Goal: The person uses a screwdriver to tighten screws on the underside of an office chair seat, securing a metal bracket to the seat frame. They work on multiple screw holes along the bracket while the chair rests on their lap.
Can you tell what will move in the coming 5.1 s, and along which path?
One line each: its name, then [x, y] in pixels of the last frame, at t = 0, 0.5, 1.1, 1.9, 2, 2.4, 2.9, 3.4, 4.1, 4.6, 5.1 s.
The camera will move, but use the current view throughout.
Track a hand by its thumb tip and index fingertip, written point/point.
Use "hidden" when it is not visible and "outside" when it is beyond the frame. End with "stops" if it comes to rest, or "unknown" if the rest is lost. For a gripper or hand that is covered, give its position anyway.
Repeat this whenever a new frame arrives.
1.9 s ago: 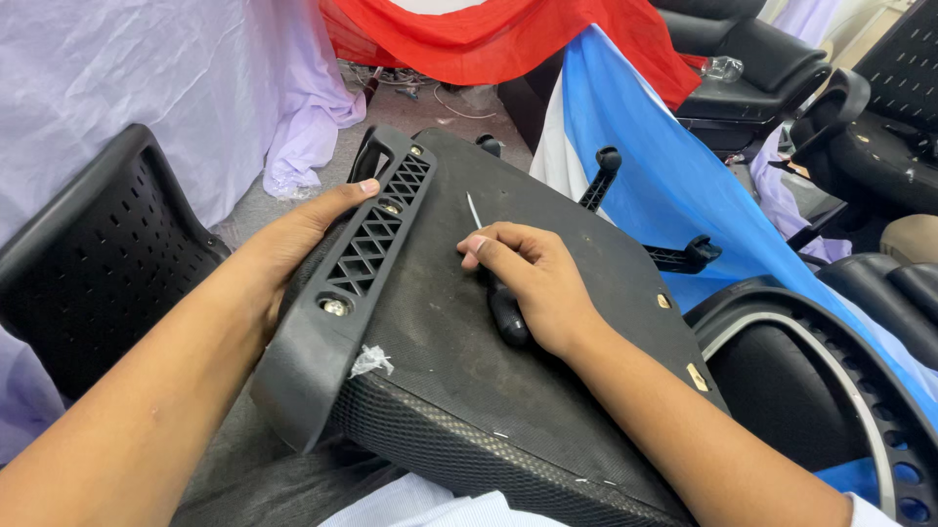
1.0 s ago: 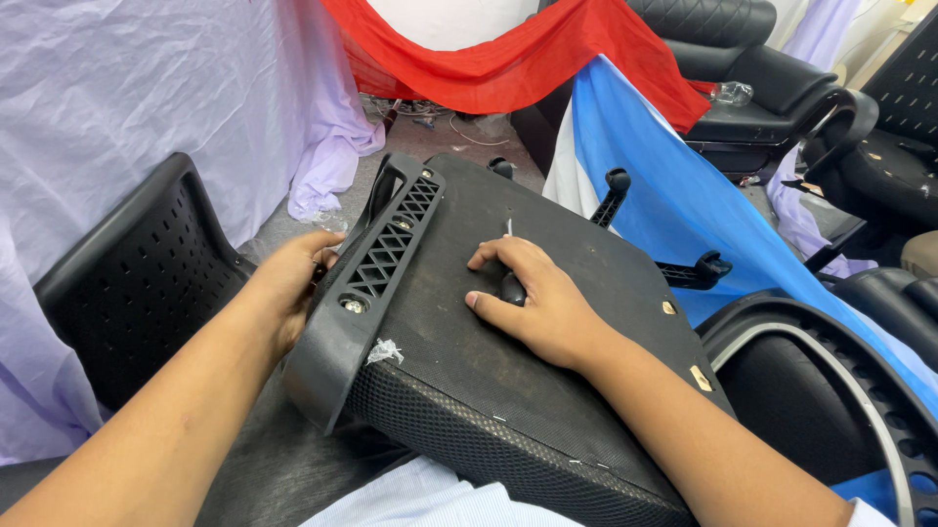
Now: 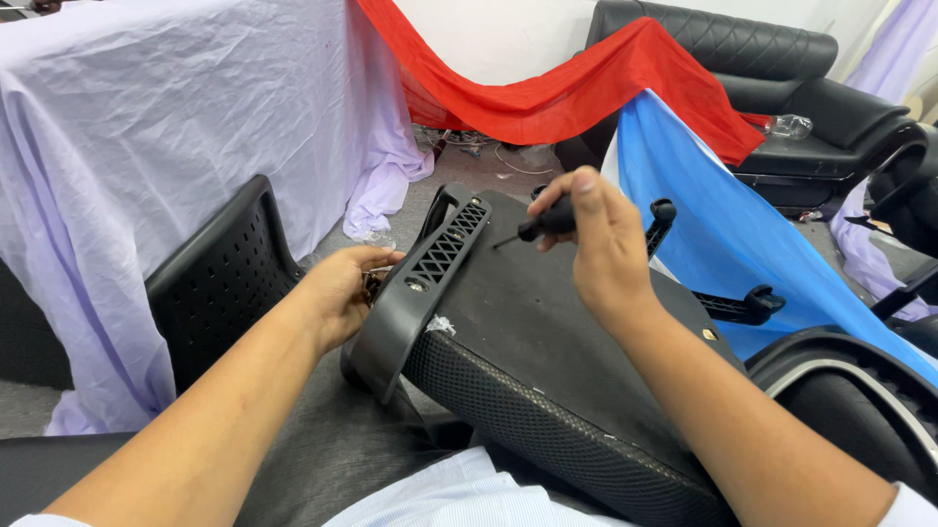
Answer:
black-handled screwdriver: [536, 227] [506, 160] [508, 184] [507, 188] [507, 187] [509, 190] [504, 193] [502, 191] [485, 188] [448, 234] [439, 247]
black chair seat with armrest: [542, 329] [556, 333] [549, 336] [547, 336] [547, 338] [545, 338] [545, 334] [540, 336] [551, 330] [597, 335] [595, 329]
silver screw: [416, 287] [416, 287] [416, 287] [434, 293] [434, 293] [434, 291] [430, 289] [432, 289] [436, 284] [430, 323] [428, 332]
left hand: [390, 245]/[406, 258] [424, 246]/[415, 279] [425, 246]/[412, 274] [424, 246]/[416, 275] [424, 247]/[416, 274] [423, 246]/[415, 272] [429, 238]/[415, 266] [470, 224]/[432, 231] [445, 217]/[458, 258] [468, 223]/[486, 263] [476, 225]/[492, 262]
right hand: [589, 172]/[542, 209] [621, 1]/[546, 73] [574, 45]/[549, 90] [569, 47]/[561, 101] [562, 50]/[563, 101] [565, 51]/[561, 105] [563, 38]/[549, 82] [581, 53]/[543, 100] [585, 32]/[504, 67] [490, 81]/[448, 145] [444, 116]/[426, 148]

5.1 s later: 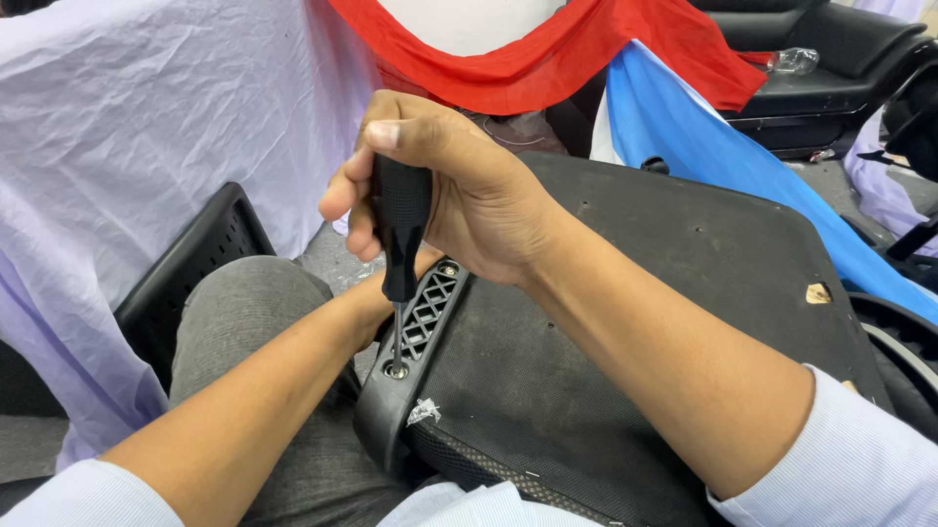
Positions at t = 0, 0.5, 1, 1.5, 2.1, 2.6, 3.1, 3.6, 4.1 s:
black-handled screwdriver: [400, 275] [409, 270] [398, 279] [403, 282] [442, 245] [443, 257] [429, 244] [440, 201] [356, 240]
black chair seat with armrest: [601, 329] [593, 352] [582, 343] [581, 346] [570, 348] [566, 361] [558, 351] [534, 352] [497, 356]
silver screw: [397, 372] [414, 377] [412, 371] [410, 377] [414, 354] [411, 366] [392, 353] [378, 342] [342, 355]
left hand: [463, 228]/[486, 264] [444, 251]/[470, 282] [428, 261]/[450, 299] [432, 263]/[451, 302] [413, 251]/[444, 293] [429, 240]/[452, 287] [438, 226]/[463, 253] [412, 217]/[436, 253] [372, 245]/[403, 286]
right hand: [386, 125]/[375, 163] [426, 90]/[382, 165] [410, 123]/[412, 209] [409, 132]/[407, 198] [512, 66]/[482, 159] [526, 80]/[499, 176] [548, 39]/[498, 160] outside/[534, 108] [392, 16]/[406, 144]

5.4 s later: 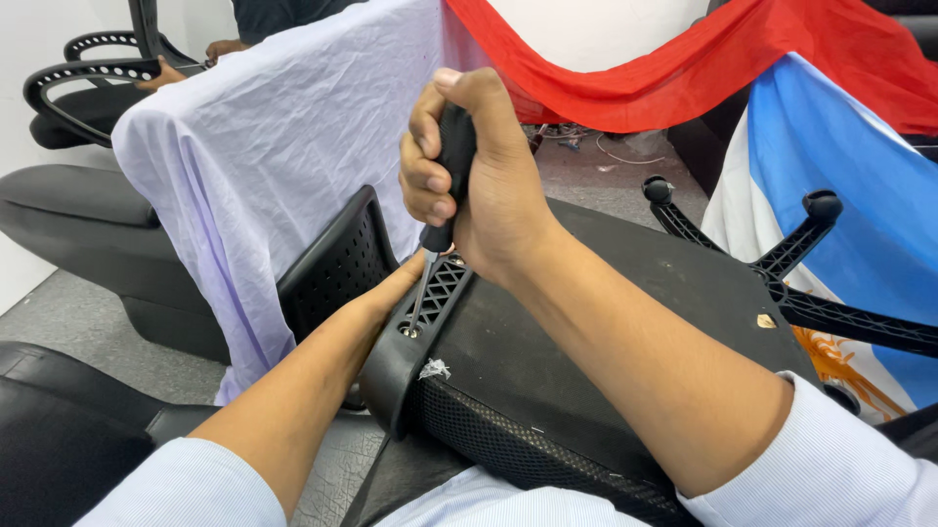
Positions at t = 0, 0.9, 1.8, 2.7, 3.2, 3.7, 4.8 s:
black-handled screwdriver: [437, 234] [400, 237] [418, 240] [483, 262] [496, 266] [505, 264] [318, 245]
black chair seat with armrest: [579, 344] [556, 330] [551, 336] [567, 327] [558, 327] [551, 328] [544, 333]
silver screw: [409, 332] [370, 337] hidden hidden hidden [363, 342] [363, 342]
left hand: [457, 241]/[452, 278] [419, 271]/[401, 283] [429, 206]/[444, 214] [493, 186]/[501, 237] [485, 183]/[512, 223] [489, 173]/[510, 227] [243, 102]/[313, 162]
right hand: [452, 66]/[441, 144] [459, 95]/[404, 202] [434, 197]/[407, 220] [496, 210]/[472, 220] [502, 210]/[481, 217] [507, 219]/[477, 219] [520, 234]/[542, 285]

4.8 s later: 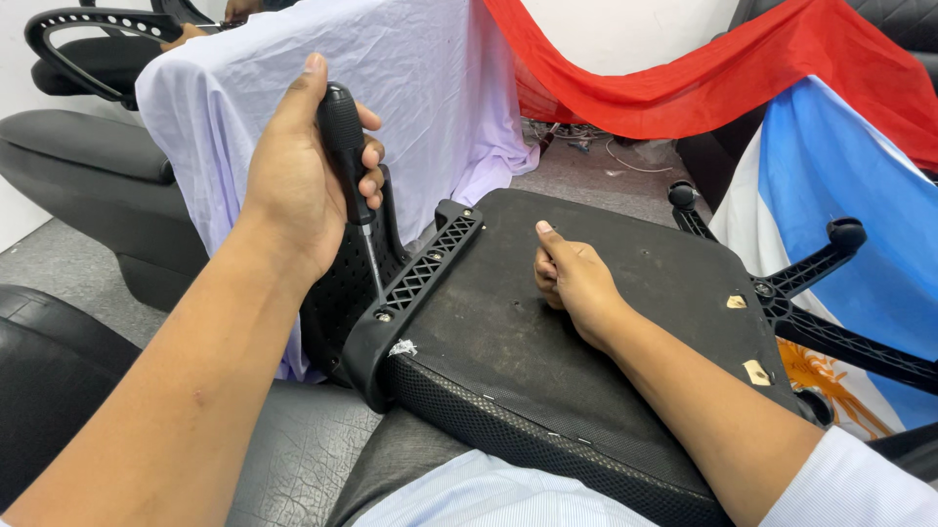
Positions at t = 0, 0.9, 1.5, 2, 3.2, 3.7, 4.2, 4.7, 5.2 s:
black-handled screwdriver: [359, 209] [374, 222] [379, 227] [367, 229] [368, 223] [374, 230] [367, 237] [354, 231] [368, 230]
left hand: [307, 58]/[364, 127] [362, 91]/[385, 137] [376, 96]/[391, 142] [343, 103]/[369, 156] [358, 103]/[369, 129] [374, 108]/[384, 143] [361, 117]/[374, 156] [330, 109]/[348, 152] [367, 111]/[360, 152]

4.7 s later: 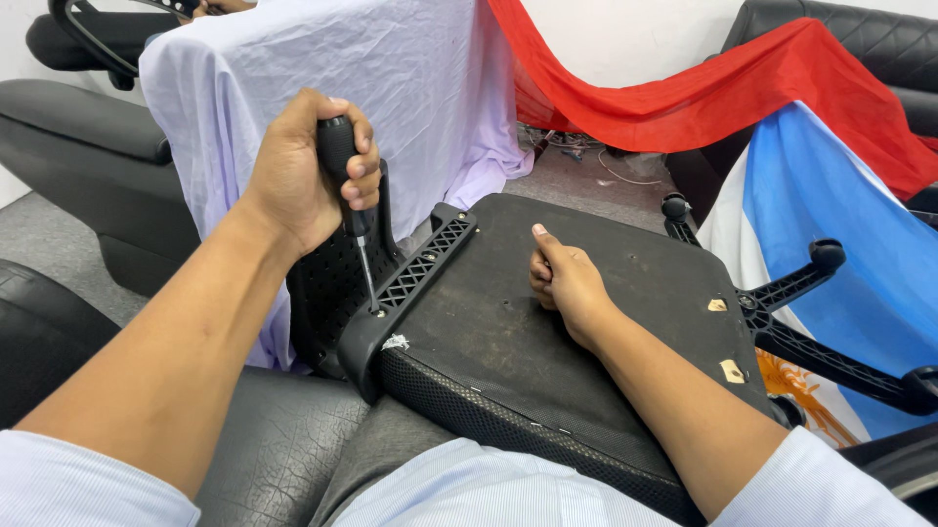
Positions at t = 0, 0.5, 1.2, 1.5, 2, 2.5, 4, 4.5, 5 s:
black-handled screwdriver: [356, 222] [370, 222] [372, 225] [378, 228] [360, 233] [373, 220] [365, 219] [377, 226] [383, 227]
left hand: [341, 101]/[356, 144] [377, 106]/[367, 145] [388, 111]/[379, 149] [392, 116]/[394, 157] [350, 91]/[354, 148] [380, 97]/[382, 139] [355, 99]/[362, 144] [381, 109]/[383, 158] [401, 106]/[400, 156]

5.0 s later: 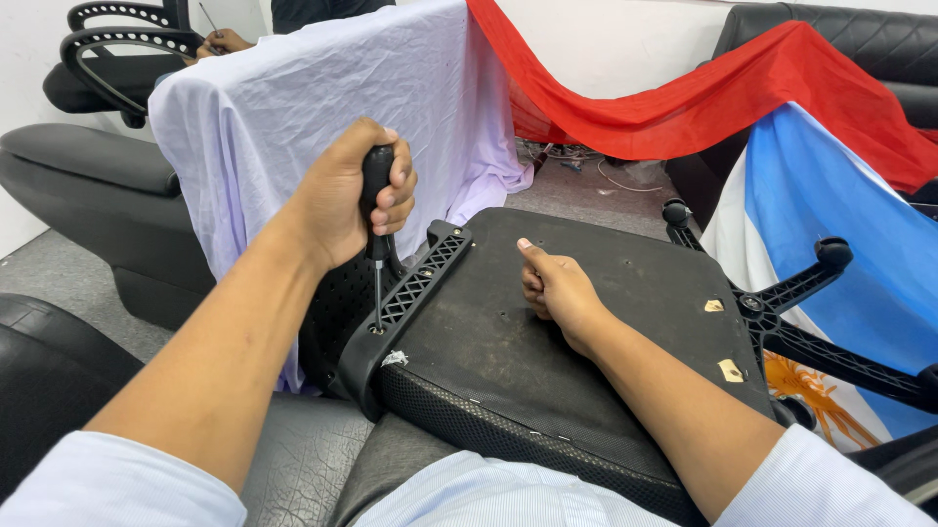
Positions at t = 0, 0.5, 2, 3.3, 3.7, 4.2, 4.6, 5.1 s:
black-handled screwdriver: [378, 246] hidden [368, 240] [390, 168] [381, 246] [370, 245] [385, 245] [372, 247]
left hand: [390, 129]/[392, 177] [370, 118]/[390, 171] [364, 125]/[371, 162] [403, 137]/[409, 184] [384, 131]/[397, 164] [364, 127]/[369, 158] [420, 128]/[417, 167] [412, 136]/[379, 161]

